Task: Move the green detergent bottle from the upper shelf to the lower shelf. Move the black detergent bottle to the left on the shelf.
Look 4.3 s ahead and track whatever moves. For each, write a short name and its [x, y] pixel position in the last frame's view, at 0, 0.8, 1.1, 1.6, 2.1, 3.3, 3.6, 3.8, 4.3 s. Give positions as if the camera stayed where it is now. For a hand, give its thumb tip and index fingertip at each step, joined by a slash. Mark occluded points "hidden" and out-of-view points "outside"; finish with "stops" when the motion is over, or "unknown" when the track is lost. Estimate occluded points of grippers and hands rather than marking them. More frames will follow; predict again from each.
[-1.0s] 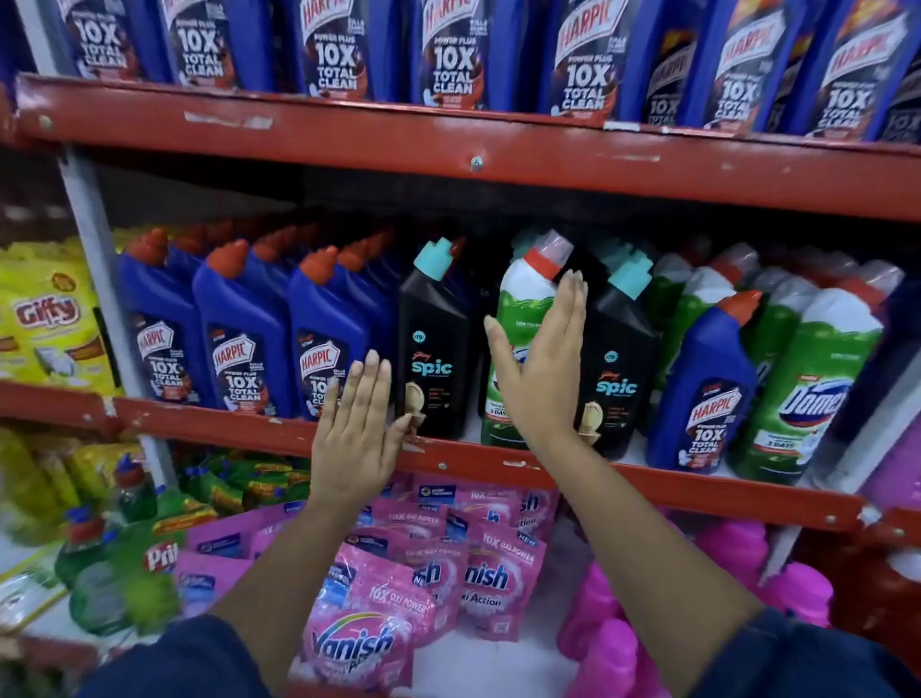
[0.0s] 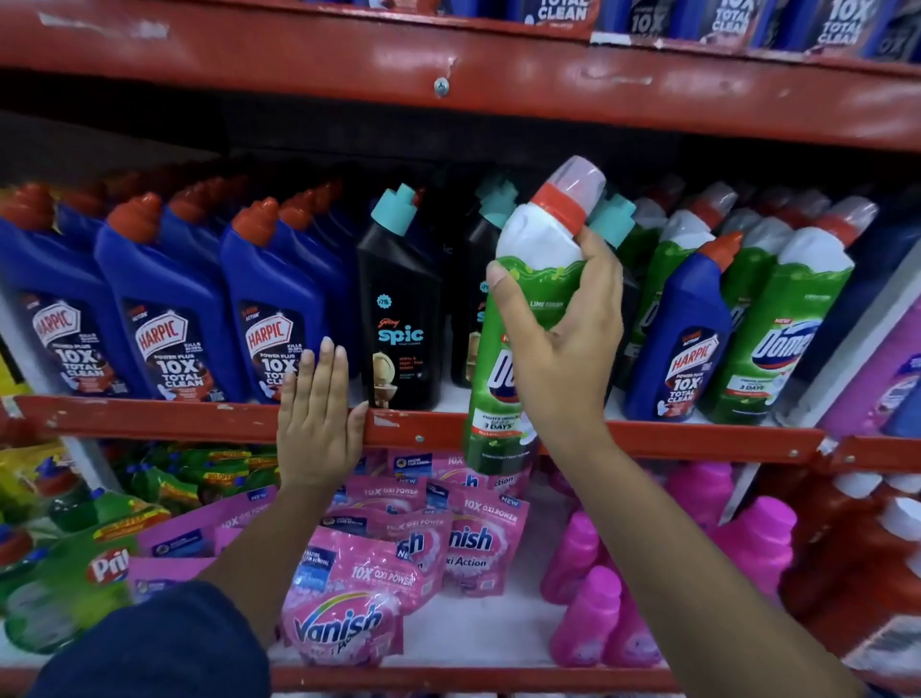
green Domex bottle with white top: [530, 319] [490, 554] [493, 561] [487, 570] stops
black Spic bottle with teal cap: [400, 305] [400, 305] [400, 305] [400, 305] [400, 305] [476, 310] [479, 308] [487, 310] [487, 310]
left hand: [357, 394]/[332, 344] [352, 392]/[323, 344] [350, 393]/[320, 344] [350, 395]/[320, 346] [344, 371]/[318, 323] [352, 398]/[328, 349] [352, 396]/[328, 346] [351, 397]/[328, 347] [350, 399]/[320, 350]
right hand: [504, 267]/[567, 229] [466, 536]/[507, 512] [466, 553]/[506, 526] [480, 553]/[535, 503] [446, 390]/[518, 341] [441, 276]/[496, 242] [445, 279]/[499, 247] [447, 279]/[515, 236] [616, 322]/[702, 286]

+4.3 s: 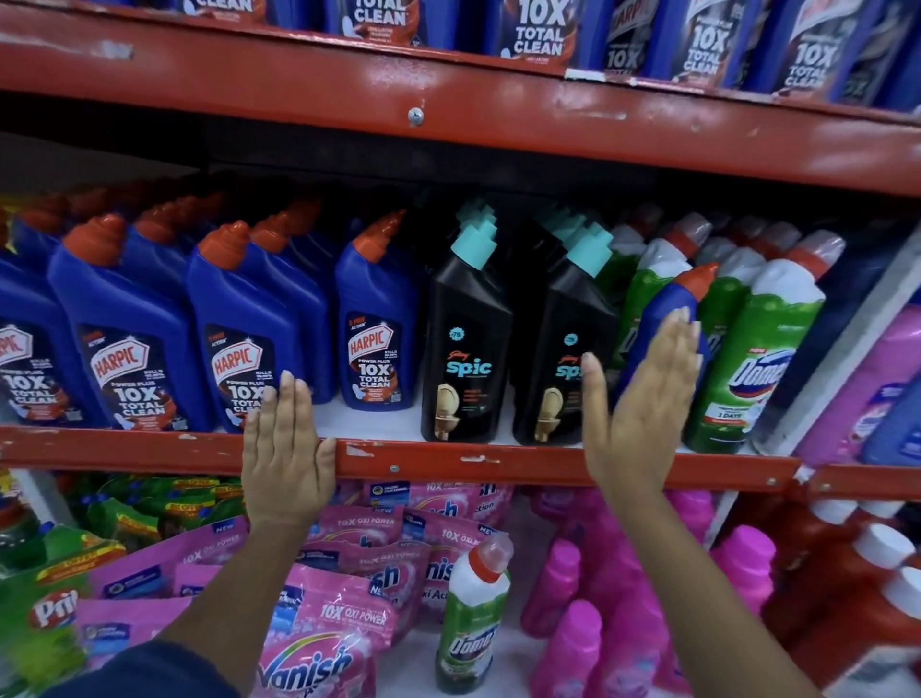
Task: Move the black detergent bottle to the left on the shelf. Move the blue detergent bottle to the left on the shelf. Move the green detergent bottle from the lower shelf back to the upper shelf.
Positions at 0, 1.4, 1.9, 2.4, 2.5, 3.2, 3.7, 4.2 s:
green Domex bottle with white top: [473, 616] [473, 616] [473, 616] [473, 616] [473, 616] [469, 611] [556, 539] [700, 350]
blue Harpic bottle with red cap: [662, 338] [388, 334] [355, 334] [372, 339] stops
right hand: [594, 353]/[678, 318] [343, 285]/[424, 265] [304, 282]/[379, 272] [343, 359]/[410, 314] [370, 418]/[433, 368] [444, 589]/[486, 568] [536, 493]/[586, 470] [688, 266]/[736, 256]

